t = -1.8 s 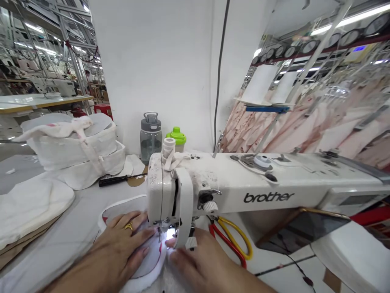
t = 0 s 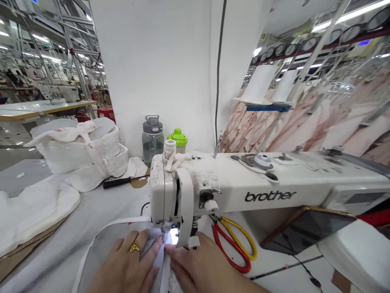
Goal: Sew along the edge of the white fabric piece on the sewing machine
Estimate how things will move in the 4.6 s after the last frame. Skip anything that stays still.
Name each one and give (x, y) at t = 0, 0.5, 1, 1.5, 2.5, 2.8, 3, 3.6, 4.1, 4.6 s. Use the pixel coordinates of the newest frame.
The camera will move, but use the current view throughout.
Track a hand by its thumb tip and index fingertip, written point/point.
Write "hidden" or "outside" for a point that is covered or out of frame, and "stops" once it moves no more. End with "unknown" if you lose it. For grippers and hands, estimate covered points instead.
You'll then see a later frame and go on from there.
grey fabric piece with white edge: (121, 262) (128, 260) (127, 242) (125, 240) (129, 267) (131, 267) (131, 272) (145, 269) (139, 261) (138, 253)
left hand: (147, 259)/(159, 242) (145, 268)/(159, 253) (147, 253)/(163, 260) (147, 241)/(156, 244) (146, 260)/(160, 242) (141, 274)/(160, 256) (151, 278)/(164, 253) (156, 270)/(162, 240) (156, 282)/(164, 259) (144, 289)/(162, 256)
right hand: (171, 264)/(168, 255) (171, 268)/(163, 250) (171, 269)/(164, 253) (171, 266)/(164, 246) (173, 261)/(168, 251) (172, 281)/(172, 276) (181, 270)/(175, 269) (181, 254)/(179, 258) (177, 255)/(173, 254) (178, 261)/(175, 253)

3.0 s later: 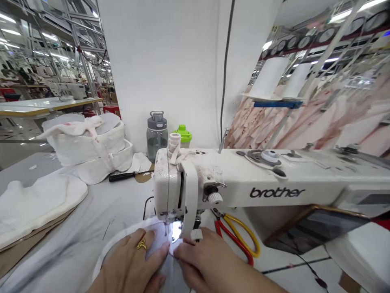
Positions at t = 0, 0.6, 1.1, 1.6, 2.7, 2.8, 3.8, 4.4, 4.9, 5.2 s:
grey fabric piece with white edge: (134, 262) (147, 260) (142, 253) (141, 244) (140, 215) (138, 214) (125, 235) (119, 254) (125, 252) (127, 245)
left hand: (154, 269)/(167, 246) (159, 262)/(165, 233) (158, 273)/(167, 252) (147, 279)/(165, 249) (132, 238)/(163, 236) (132, 237)/(162, 233) (149, 248)/(159, 244) (152, 252)/(163, 238) (148, 269)/(162, 243) (148, 257)/(156, 244)
right hand: (183, 263)/(177, 261) (183, 248)/(181, 252) (179, 248)/(175, 248) (180, 254)/(177, 247) (172, 258)/(163, 238) (173, 257)/(164, 238) (175, 254)/(167, 240) (175, 249)/(169, 240) (175, 257)/(171, 253) (175, 254)/(169, 246)

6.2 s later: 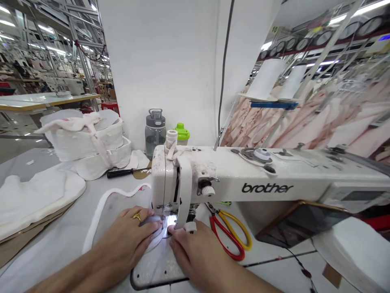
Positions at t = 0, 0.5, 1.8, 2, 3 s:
grey fabric piece with white edge: (122, 228) (121, 236) (122, 254) (126, 252) (136, 248)
left hand: (151, 233)/(161, 230) (143, 234)/(158, 234) (147, 246)/(161, 237) (150, 242)/(161, 229) (148, 229)/(155, 221)
right hand: (173, 238)/(168, 231) (170, 247)/(162, 238) (171, 246)/(166, 241) (173, 241)/(167, 236) (175, 249)/(182, 252)

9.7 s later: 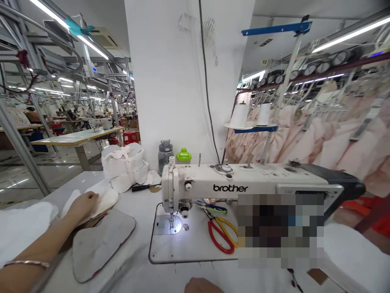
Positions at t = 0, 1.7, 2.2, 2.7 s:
plain white fabric piece: (93, 201) outside (204, 286) (202, 274)

